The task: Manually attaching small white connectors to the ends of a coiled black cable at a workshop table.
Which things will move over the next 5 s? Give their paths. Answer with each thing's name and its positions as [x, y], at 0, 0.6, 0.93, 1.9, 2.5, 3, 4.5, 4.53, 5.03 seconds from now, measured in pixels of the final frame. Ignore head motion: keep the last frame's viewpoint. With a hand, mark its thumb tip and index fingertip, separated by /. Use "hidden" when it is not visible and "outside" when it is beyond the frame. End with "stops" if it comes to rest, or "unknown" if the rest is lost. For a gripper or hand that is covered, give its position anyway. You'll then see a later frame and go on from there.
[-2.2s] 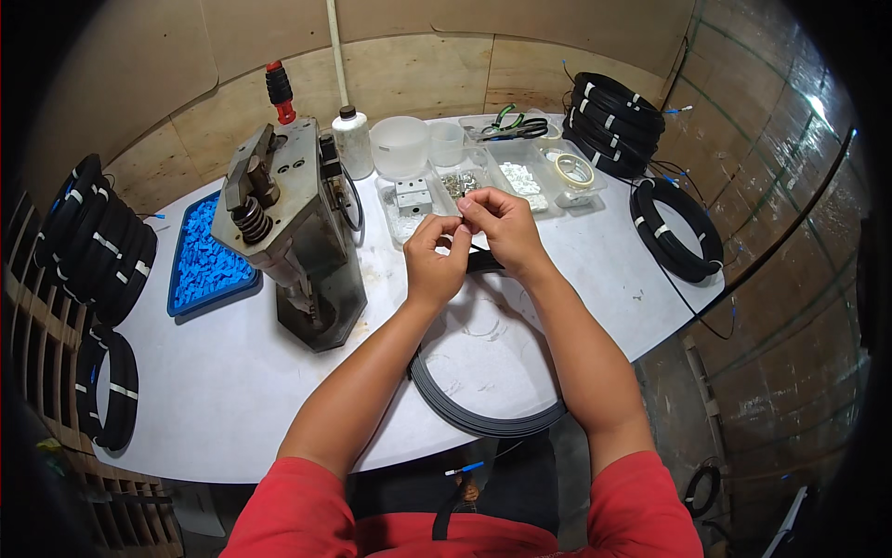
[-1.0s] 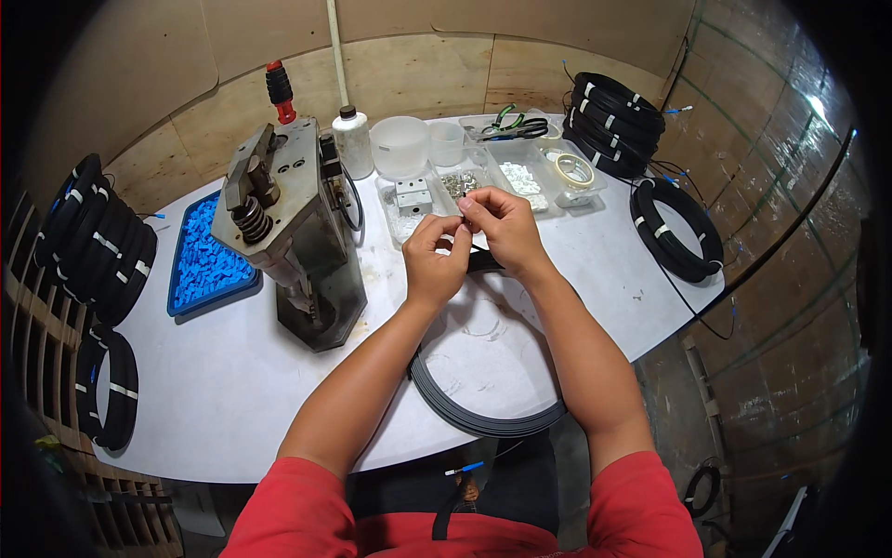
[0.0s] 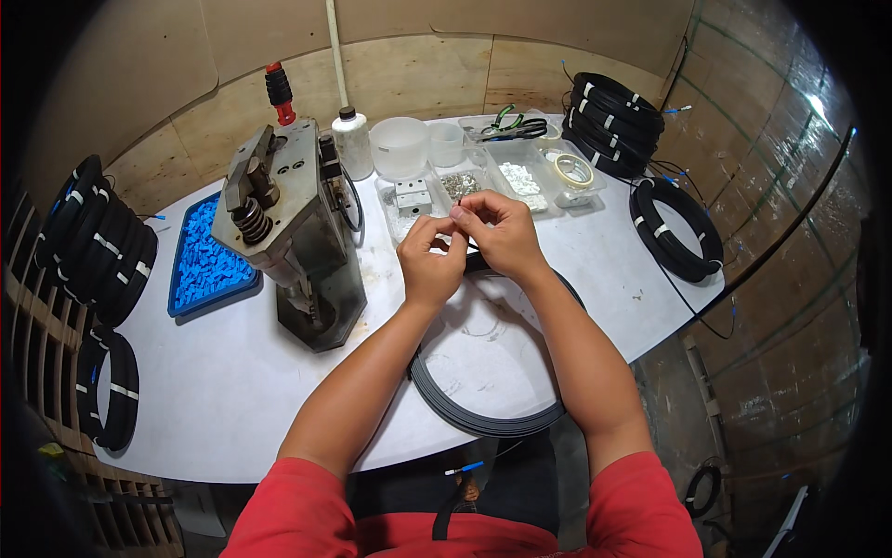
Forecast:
left hand: [460, 226]/[459, 225] [462, 226]/[454, 233] [462, 225]/[460, 226] [462, 228]/[458, 231] [462, 225]/[458, 234] [451, 217]/[450, 219] [412, 224]/[415, 217] [414, 224]/[417, 216] [437, 203]/[440, 207]

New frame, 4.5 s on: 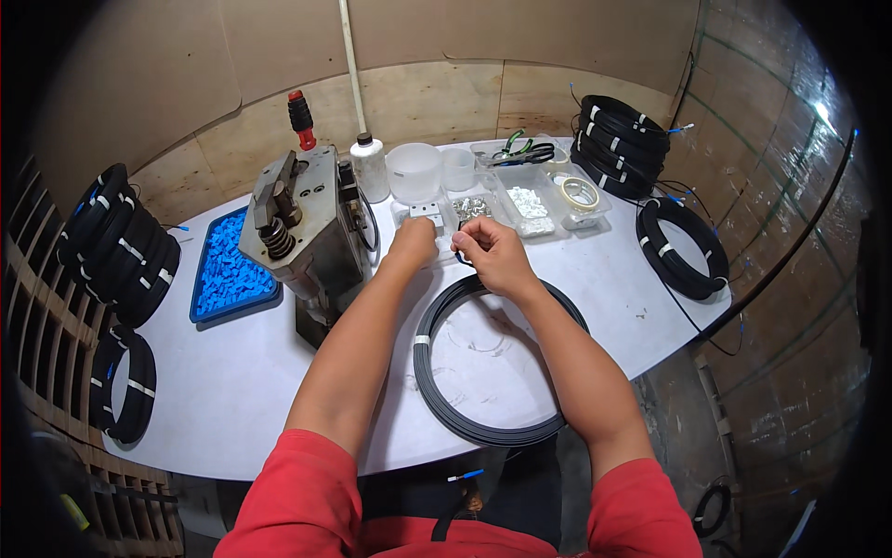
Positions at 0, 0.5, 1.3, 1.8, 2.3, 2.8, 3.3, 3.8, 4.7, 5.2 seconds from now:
small white connector: hidden [446, 242] [459, 240] [462, 233] hidden hidden hidden hidden hidden hidden
left hand: [426, 245]/[429, 238] [446, 226]/[450, 230] [462, 244]/[459, 245] [462, 242]/[455, 242] [237, 176]/[242, 171] [158, 238]/[163, 235] [222, 256]/[222, 252] [229, 268]/[226, 266] [224, 252]/[220, 248] [220, 236]/[214, 229]
right hand: [456, 238]/[457, 243] [457, 232]/[458, 238] [459, 231]/[458, 235] [467, 226]/[464, 231] [475, 229]/[472, 238] [482, 225]/[481, 234] [485, 228]/[485, 236] [482, 231]/[483, 240] [479, 233]/[482, 244] [475, 234]/[477, 244]

